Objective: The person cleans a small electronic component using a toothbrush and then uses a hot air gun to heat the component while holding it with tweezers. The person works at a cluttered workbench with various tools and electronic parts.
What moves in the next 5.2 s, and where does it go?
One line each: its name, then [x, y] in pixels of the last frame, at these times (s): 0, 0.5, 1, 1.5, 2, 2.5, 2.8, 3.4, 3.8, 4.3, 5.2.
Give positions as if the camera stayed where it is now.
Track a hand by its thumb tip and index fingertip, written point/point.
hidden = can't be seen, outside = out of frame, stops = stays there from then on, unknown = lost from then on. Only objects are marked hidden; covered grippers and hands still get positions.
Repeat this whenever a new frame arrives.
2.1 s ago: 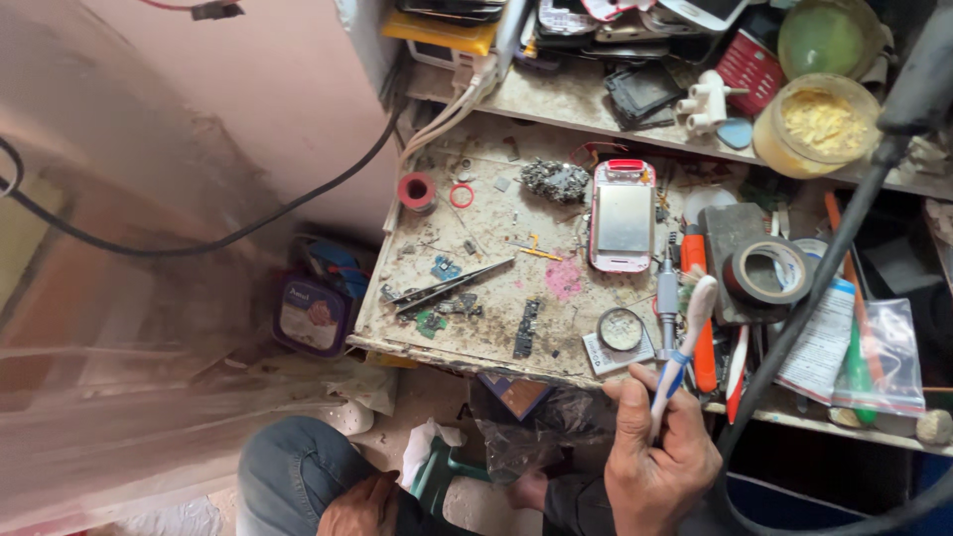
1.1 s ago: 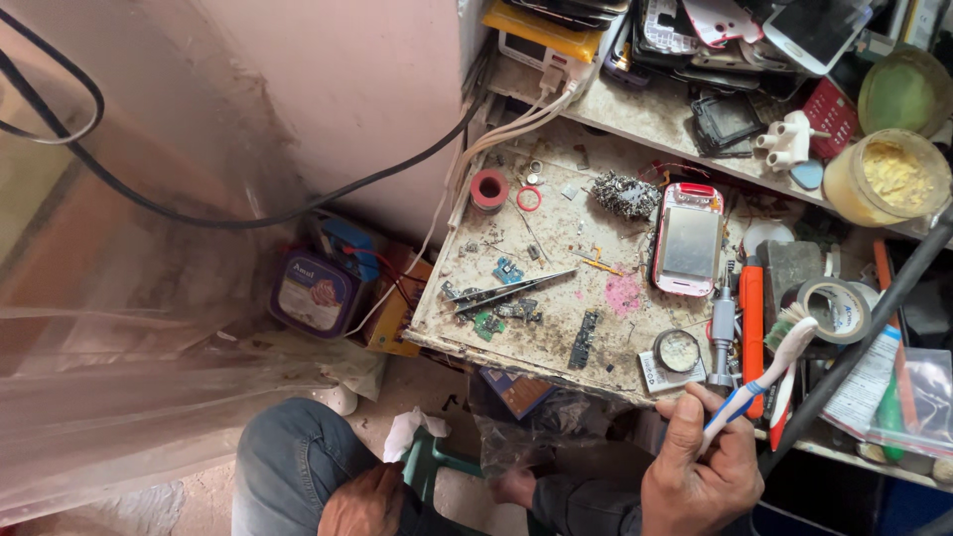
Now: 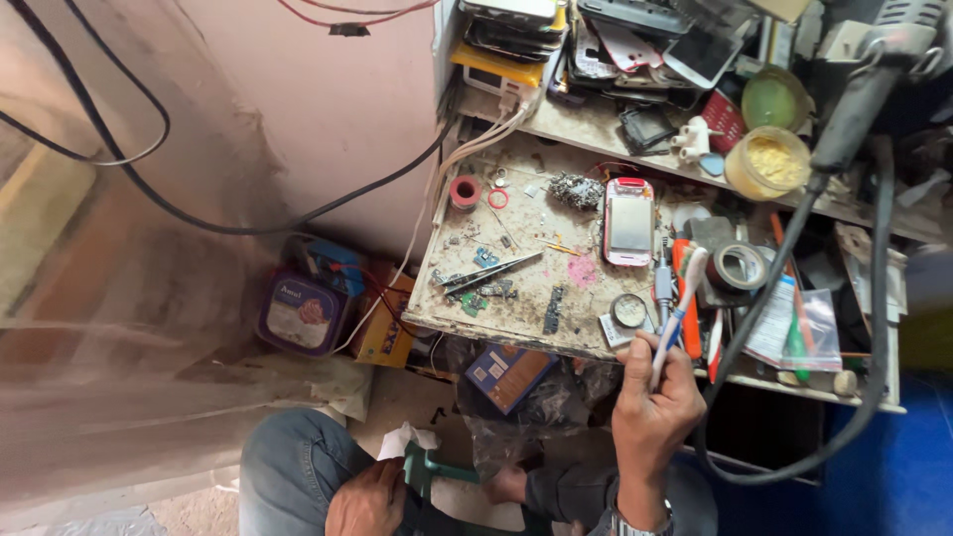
blue and white toothbrush: [677, 317] [665, 305] [623, 365] [488, 435] [637, 380] [648, 404] [641, 394] [553, 380] [545, 400] [535, 391] [540, 400]
small dark circuit board: [554, 310] [554, 310] [554, 310] [554, 310] hidden hidden hidden hidden hidden [513, 344] [514, 360]
left hand: [402, 480]/[402, 458] [399, 471]/[398, 454] [398, 469]/[398, 452] [455, 486]/[459, 463] [568, 319]/[542, 306] [558, 298]/[539, 288] [548, 296]/[537, 291] [530, 356]/[542, 337] [527, 351]/[533, 324] [516, 346]/[521, 321] [516, 355]/[521, 329]
right hand: [639, 343]/[639, 339] [632, 333]/[632, 330] [591, 378]/[585, 374] [485, 475]/[473, 468] [619, 436]/[628, 400] [631, 457]/[637, 419] [629, 446]/[633, 410] [551, 439]/[569, 395] [548, 444]/[562, 399] [542, 443]/[558, 395] [542, 450]/[559, 403]

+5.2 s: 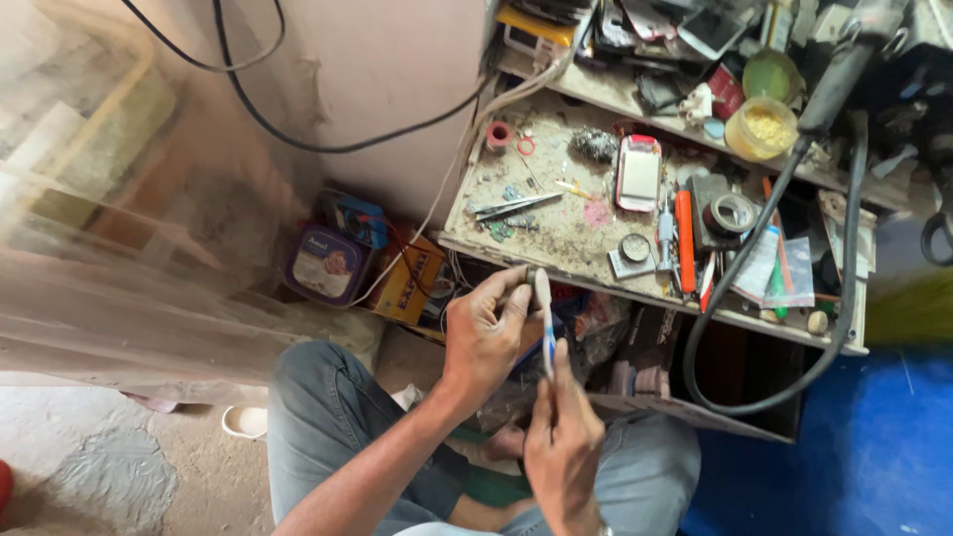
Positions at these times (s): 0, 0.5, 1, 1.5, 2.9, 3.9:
blue and white toothbrush: [548, 332] [584, 327] [604, 337] [578, 354] [575, 368] [564, 371]
small dark circuit board: [530, 286] [531, 300] [531, 314] [537, 412] [524, 434] [518, 425]
left hand: [530, 291]/[535, 271] [530, 295]/[534, 276] [528, 311]/[537, 294] [525, 414]/[541, 403] [514, 425]/[531, 418] [506, 420]/[517, 410]
right hand: [547, 377]/[565, 333] [574, 382]/[595, 343] [592, 391]/[605, 356] [557, 409]/[546, 397] [549, 423]/[538, 411] [555, 423]/[545, 399]

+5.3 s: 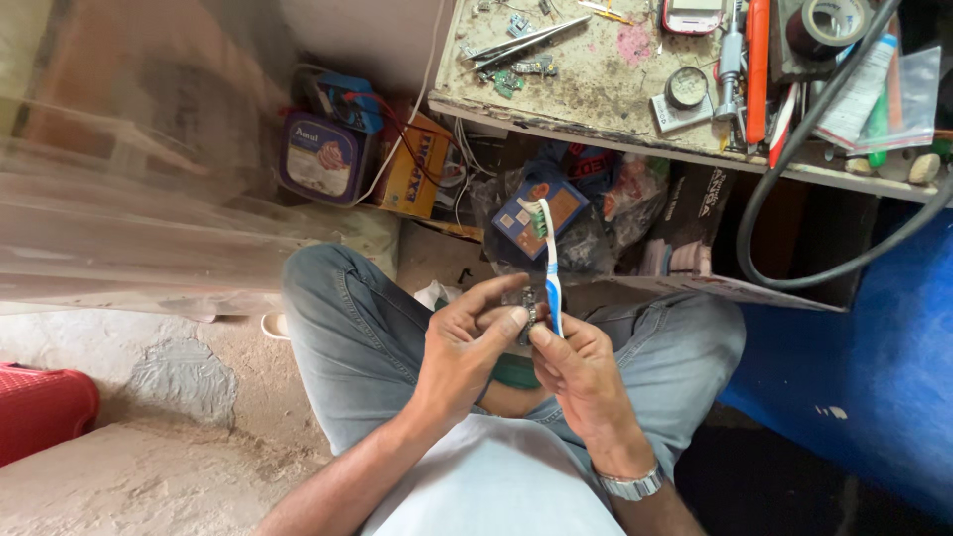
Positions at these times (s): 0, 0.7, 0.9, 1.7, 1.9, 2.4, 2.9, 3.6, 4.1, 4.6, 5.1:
blue and white toothbrush: [552, 271] [572, 273] [572, 275] [571, 277] [572, 277] [579, 269] [579, 270] [579, 270] [576, 270] [576, 271] [600, 260]
left hand: [517, 316]/[523, 284] [522, 329]/[516, 299] [523, 332]/[517, 300] [520, 336]/[514, 303] [520, 337]/[513, 304] [525, 334]/[508, 311] [526, 333]/[506, 314] [528, 335]/[507, 317] [530, 337]/[506, 322] [529, 336]/[507, 322] [529, 325]/[513, 281]
right hand: [540, 333]/[528, 327] [561, 334]/[545, 341] [562, 334]/[542, 341] [558, 336]/[535, 329] [558, 336]/[536, 329] [567, 324]/[539, 332] [569, 325]/[540, 337] [570, 324]/[550, 346] [570, 324]/[545, 343] [571, 325]/[549, 346] [574, 311]/[559, 323]

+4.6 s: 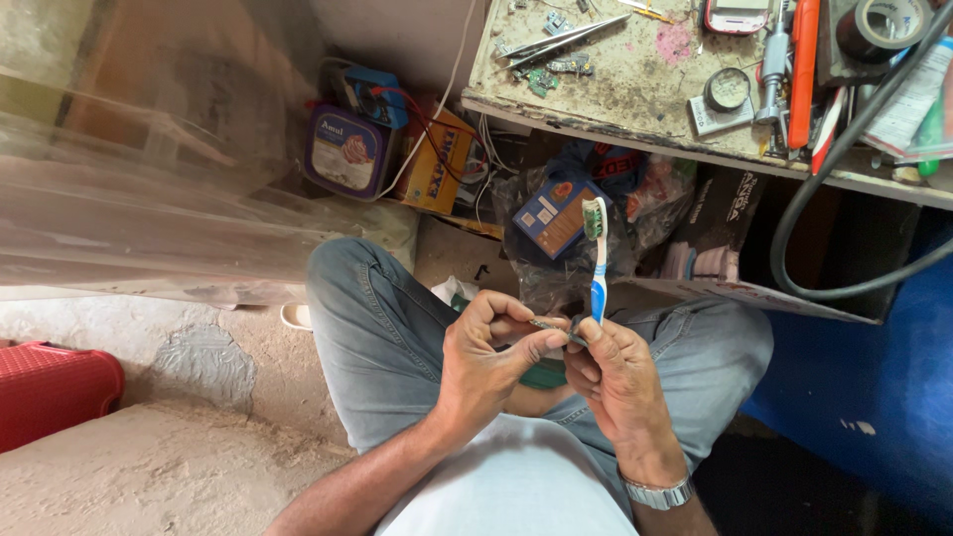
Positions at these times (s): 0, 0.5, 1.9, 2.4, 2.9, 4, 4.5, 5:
blue and white toothbrush: [600, 270] [626, 259] [794, 105] [790, 125] [614, 161] [784, 28] [781, 61] [781, 61]
small dark circuit board: [558, 331] [568, 306] [636, 98] stops
metal tweezers: [567, 37] [567, 37] [570, 43] [580, 23] [544, 165] [468, 122] [563, 38] [559, 60]
left hand: [552, 335]/[529, 321] [552, 324]/[536, 279] [547, 81]/[545, 58] [553, 52]/[542, 37] [542, 198]/[553, 168] [499, 129]/[530, 138] [587, 56]/[592, 53] [580, 76]/[581, 71]
right hand: [593, 324]/[571, 345] [598, 311]/[581, 322] [747, 172]/[709, 180] [743, 189]/[710, 191] [602, 231]/[572, 217] [750, 74]/[791, 54] [934, 179]/outside [789, 156]/[811, 137]

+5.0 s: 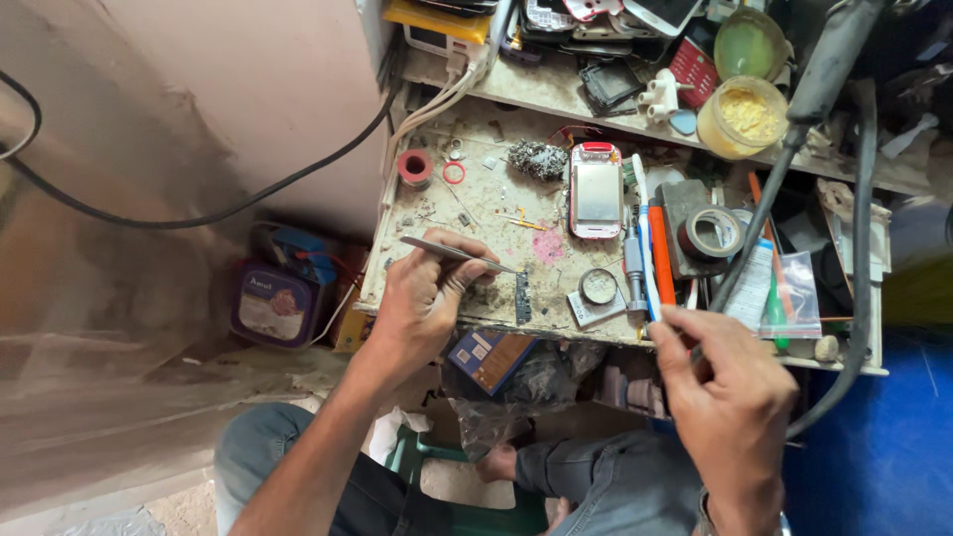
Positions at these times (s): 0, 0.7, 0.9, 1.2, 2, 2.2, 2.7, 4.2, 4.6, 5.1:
metal tweezers: [459, 255] [475, 265] [461, 269] [458, 266] [466, 268] [467, 270] [469, 267] [674, 293] [571, 266] [464, 238]
grey hot air gun: [843, 37] [843, 37] [843, 37] [843, 37] [843, 37] [843, 37] [843, 37] [714, 259] [764, 316] [710, 217]
left hand: [481, 263]/[482, 257] [483, 282]/[492, 263] [484, 283]/[489, 264] [477, 274]/[482, 257] [485, 278]/[488, 258] [487, 278]/[490, 258] [492, 275]/[491, 256] [708, 328]/[710, 342] [663, 364]/[693, 365] [484, 245]/[487, 235]
right hand: [667, 331]/[682, 315] [882, 311]/[899, 298] outside outside [895, 122]/[920, 111] [902, 126]/[923, 110] [898, 113]/[931, 96] [647, 446]/[694, 401] [847, 426]/[845, 384] [820, 193]/[789, 164]

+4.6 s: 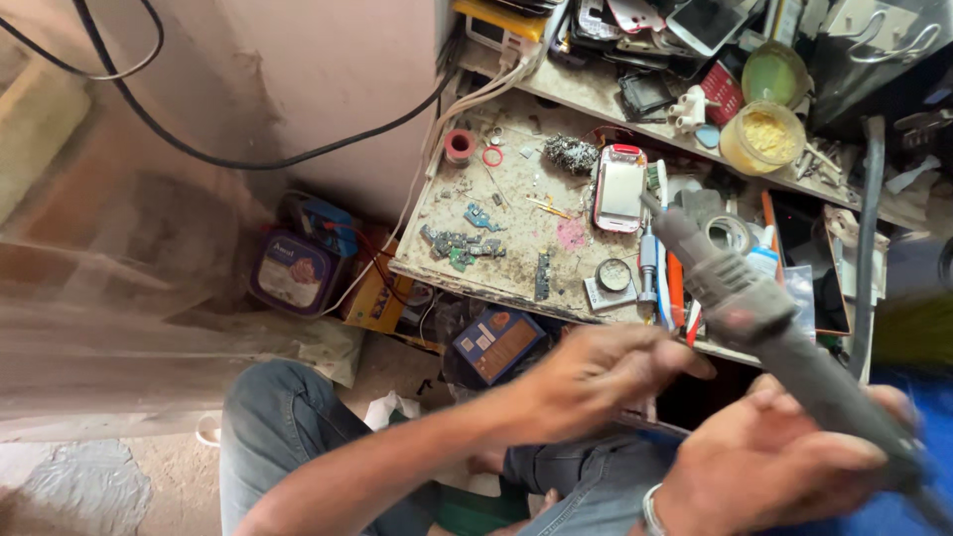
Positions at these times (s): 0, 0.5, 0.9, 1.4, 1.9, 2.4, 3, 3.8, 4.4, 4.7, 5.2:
metal tweezers: [592, 258] [494, 223] [500, 243] stops
grey hot air gun: [767, 331] [727, 234] [676, 213] [674, 215] [671, 218] stops
left hand: [671, 353]/[697, 361] [513, 230]/[515, 223] [512, 253]/[513, 244] [515, 262]/[514, 244] stops
right hand: [836, 427]/[838, 395] [832, 204]/[806, 182] [716, 158]/[714, 143] [704, 160]/[706, 145] [697, 166]/[704, 145] stops

